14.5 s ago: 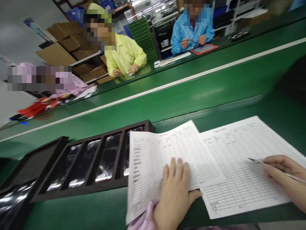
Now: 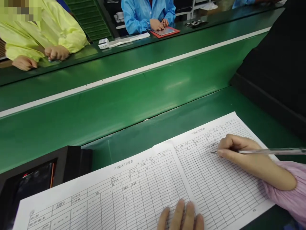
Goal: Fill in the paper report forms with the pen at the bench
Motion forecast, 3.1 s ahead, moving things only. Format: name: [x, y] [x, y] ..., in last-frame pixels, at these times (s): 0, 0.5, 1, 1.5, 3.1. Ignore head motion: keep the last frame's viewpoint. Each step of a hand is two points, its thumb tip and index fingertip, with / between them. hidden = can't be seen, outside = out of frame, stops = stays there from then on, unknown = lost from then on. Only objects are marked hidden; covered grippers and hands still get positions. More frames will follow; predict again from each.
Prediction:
clear ballpoint pen: [262, 151] [260, 152] [232, 152] [236, 152] [229, 153]
right hand: [212, 150]/[226, 156] [215, 145]/[233, 157] [210, 147]/[230, 161] [218, 152]/[230, 160] [214, 150]/[230, 158]

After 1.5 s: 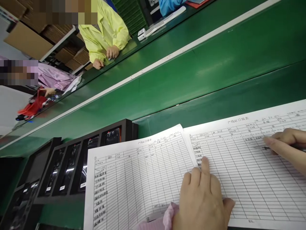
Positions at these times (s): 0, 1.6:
clear ballpoint pen: [295, 148] [281, 147]
left hand: [233, 197]/[215, 179] [239, 196]/[218, 177]
right hand: [263, 142]/[280, 156] [256, 140]/[281, 154]

